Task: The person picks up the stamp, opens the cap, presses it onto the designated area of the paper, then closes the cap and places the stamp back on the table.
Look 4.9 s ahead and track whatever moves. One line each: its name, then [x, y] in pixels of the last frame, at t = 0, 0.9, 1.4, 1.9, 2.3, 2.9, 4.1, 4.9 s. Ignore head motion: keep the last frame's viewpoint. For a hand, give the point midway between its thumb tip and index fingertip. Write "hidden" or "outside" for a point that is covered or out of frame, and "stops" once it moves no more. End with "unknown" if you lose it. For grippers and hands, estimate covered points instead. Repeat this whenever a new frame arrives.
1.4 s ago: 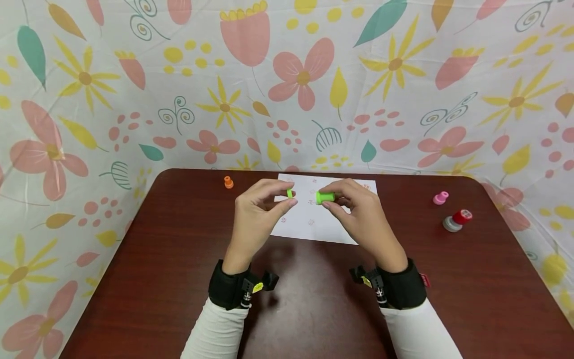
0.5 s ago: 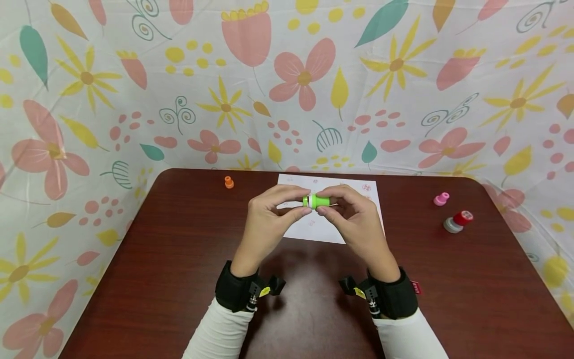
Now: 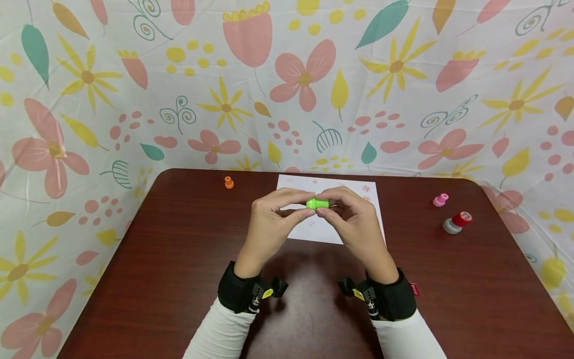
green stamp: [320, 203] [319, 202] [287, 183] [269, 176] [262, 176] [264, 178] stops
green stamp cap: [310, 203] [310, 206] [281, 185] [266, 178] hidden hidden hidden hidden
left hand: [323, 204] [326, 203] [299, 186] [281, 178] [272, 178] [275, 181] [279, 174] [286, 190]
right hand: [326, 206] [327, 204] [328, 204] [325, 205] [326, 205] [325, 207] [373, 178] [435, 160]

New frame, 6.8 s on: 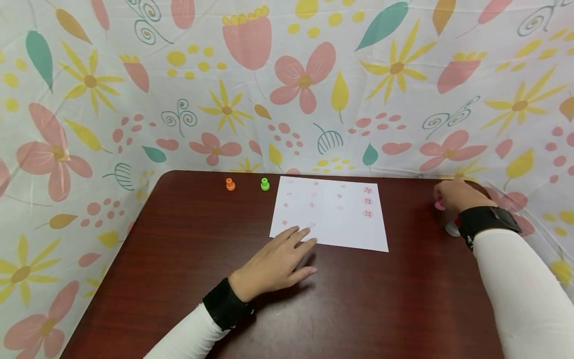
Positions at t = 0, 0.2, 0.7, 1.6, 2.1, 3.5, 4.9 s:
pink stamp: [439, 204] [441, 202] [436, 188] [388, 179] [358, 191] [336, 202] [344, 206]
pink stamp cap: [438, 206] [439, 204] [433, 191] [378, 180] [347, 191] [321, 201] [303, 195]
left hand: [325, 255] [324, 251] [316, 231] [320, 198] [333, 192] [332, 204] [314, 196]
right hand: [450, 203] [452, 201] [441, 189] [391, 182] [362, 194] [343, 207] [349, 209]

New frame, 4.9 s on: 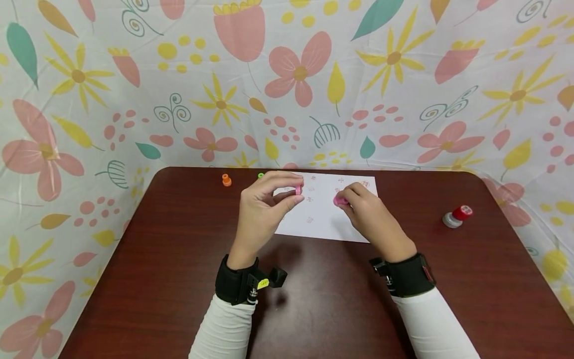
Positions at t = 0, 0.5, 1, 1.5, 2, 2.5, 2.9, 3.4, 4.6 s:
pink stamp: [341, 200] [340, 212] [339, 217] [337, 218] [339, 216] [337, 218] [341, 213] [348, 187] [325, 194]
pink stamp cap: [299, 190] [295, 190] [295, 189] [295, 189] [294, 189] [297, 189] [294, 187] [296, 186] [313, 194]
left hand: [311, 191] [309, 189] [308, 189] [308, 189] [307, 188] [309, 189] [305, 185] [309, 187] [325, 196]
right hand: [346, 204] [347, 212] [349, 216] [351, 215] [350, 217] [349, 217] [347, 213] [352, 191] [332, 196]

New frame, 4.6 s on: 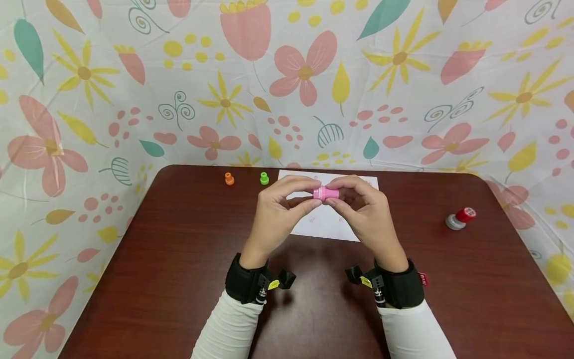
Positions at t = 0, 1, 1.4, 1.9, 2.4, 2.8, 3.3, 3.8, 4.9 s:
pink stamp: [329, 193] [327, 197] [321, 196] [272, 191] [235, 194] [227, 201] [227, 202] hidden [223, 202]
pink stamp cap: [317, 193] [316, 198] [314, 199] [268, 192] hidden hidden hidden hidden [224, 207]
left hand: [329, 195] [333, 199] [330, 195] [283, 192] [246, 196] [238, 202] [241, 202] [250, 192] [303, 223]
right hand: [336, 196] [336, 198] [335, 198] [338, 198] [338, 198] [341, 197] [342, 195] [366, 181] [463, 212]

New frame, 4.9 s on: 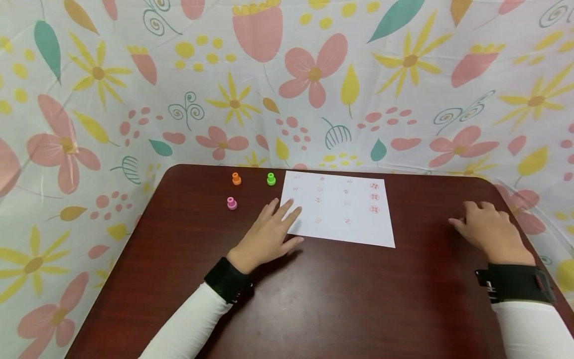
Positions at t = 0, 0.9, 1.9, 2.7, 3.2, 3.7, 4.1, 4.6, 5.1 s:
red and gray stamp: hidden [445, 207] [378, 199] [357, 207] [355, 209] [355, 213] [355, 211] [378, 199] [378, 196]
gray stamp cap: hidden [434, 209] [359, 197] [339, 203] [337, 206] [336, 209] [337, 206] [318, 195] [308, 192]
left hand: [310, 224] [318, 216] [351, 197] [353, 204] [351, 207] [352, 212] [352, 207] [333, 198] [324, 193]
right hand: [472, 215] [451, 208] [380, 199] [360, 209] [358, 213] [357, 216] [358, 213] [384, 199] [384, 197]

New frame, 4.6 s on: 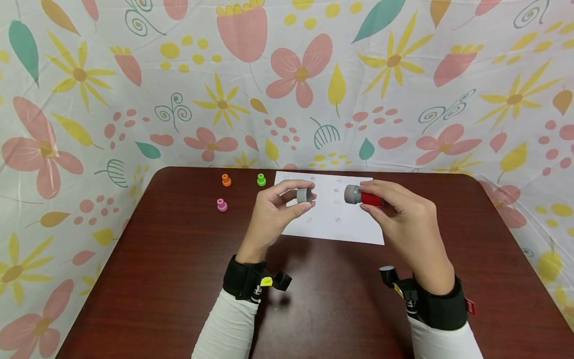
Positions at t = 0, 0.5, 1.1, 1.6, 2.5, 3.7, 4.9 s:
red and gray stamp: [362, 196] [364, 194] [369, 207] [367, 216] [365, 220] [364, 220] [367, 215]
gray stamp cap: [303, 194] [294, 191] [292, 190] [287, 189] [289, 190] [291, 190] [287, 188]
left hand: [321, 197] [311, 192] [309, 192] [304, 189] [304, 191] [307, 191] [303, 188]
right hand: [370, 197] [371, 195] [378, 209] [377, 216] [376, 219] [373, 221] [377, 217]

